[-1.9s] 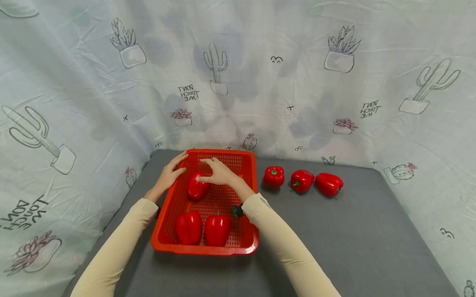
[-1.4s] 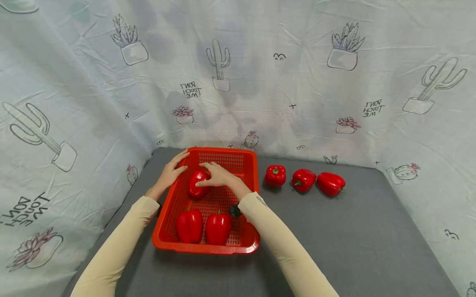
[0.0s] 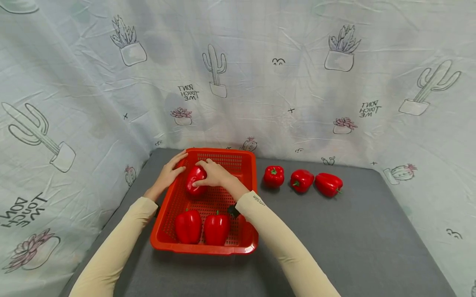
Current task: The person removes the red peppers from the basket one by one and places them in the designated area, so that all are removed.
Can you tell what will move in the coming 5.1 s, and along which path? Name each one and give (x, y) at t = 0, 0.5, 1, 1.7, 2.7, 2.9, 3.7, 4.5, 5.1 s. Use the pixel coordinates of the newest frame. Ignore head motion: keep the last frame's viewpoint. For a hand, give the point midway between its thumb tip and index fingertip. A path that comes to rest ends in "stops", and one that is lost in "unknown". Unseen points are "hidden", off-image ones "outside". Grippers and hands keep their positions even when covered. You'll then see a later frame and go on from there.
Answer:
red bell pepper: (196, 181) (199, 176) (205, 173) (214, 166) (237, 159) (241, 159) (260, 162) (287, 167) (300, 173)
right hand: (191, 175) (194, 171) (200, 168) (210, 161) (236, 154) (240, 154) (262, 158) (292, 162) (305, 168)

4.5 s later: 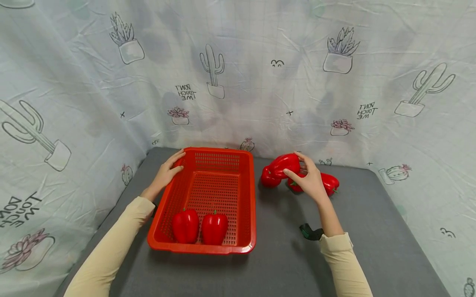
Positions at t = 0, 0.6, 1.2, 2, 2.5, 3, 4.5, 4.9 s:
red bell pepper: (285, 167) (298, 173) (312, 181) (318, 192) (322, 199) (326, 204) stops
right hand: (289, 162) (303, 168) (314, 177) (324, 190) (328, 196) (333, 199) (334, 202) (336, 198)

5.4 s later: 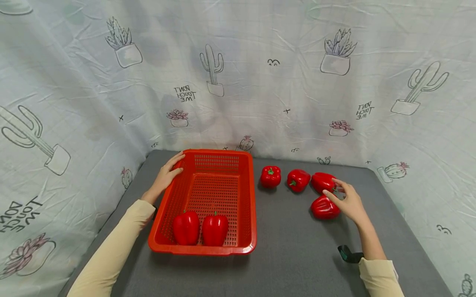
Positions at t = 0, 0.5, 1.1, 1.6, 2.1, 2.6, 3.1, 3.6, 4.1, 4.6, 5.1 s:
right hand: (329, 187) (314, 182) (297, 182) (284, 180) (266, 180) (245, 184) (225, 194) (209, 205) (205, 215) (206, 221) (207, 224)

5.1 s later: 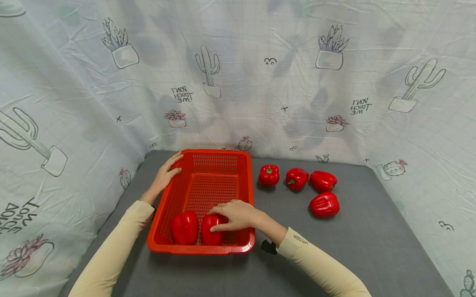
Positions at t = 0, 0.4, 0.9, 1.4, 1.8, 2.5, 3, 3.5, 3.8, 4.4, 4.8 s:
red bell pepper: (213, 229) (213, 229) (213, 227) (215, 218) (221, 208) (238, 195) (254, 192) (266, 189) (275, 195) (285, 203) (291, 206)
right hand: (206, 225) (207, 225) (208, 221) (213, 211) (220, 202) (241, 189) (257, 187) (271, 185) (280, 191) (290, 199) (295, 203)

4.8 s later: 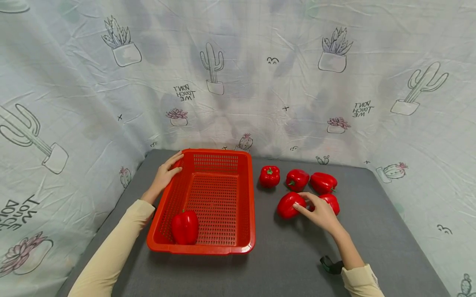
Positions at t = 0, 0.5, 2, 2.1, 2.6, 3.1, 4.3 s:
right hand: (295, 202) (298, 202) (304, 193) (303, 191) (291, 183) (277, 176) (236, 179)

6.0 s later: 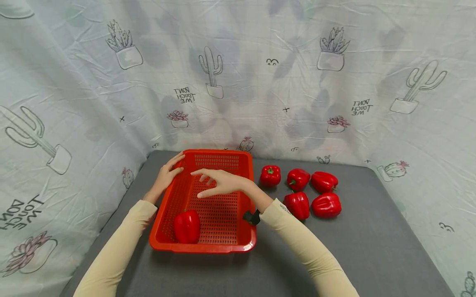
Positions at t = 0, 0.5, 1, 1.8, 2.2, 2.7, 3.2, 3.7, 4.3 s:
red bell pepper: (187, 227) (187, 227) (187, 227) (187, 227) (187, 225) (188, 219) (195, 206) (207, 194) (229, 182)
right hand: (191, 186) (187, 195) (186, 206) (181, 221) (182, 223) (185, 214) (192, 202) (205, 190) (229, 177)

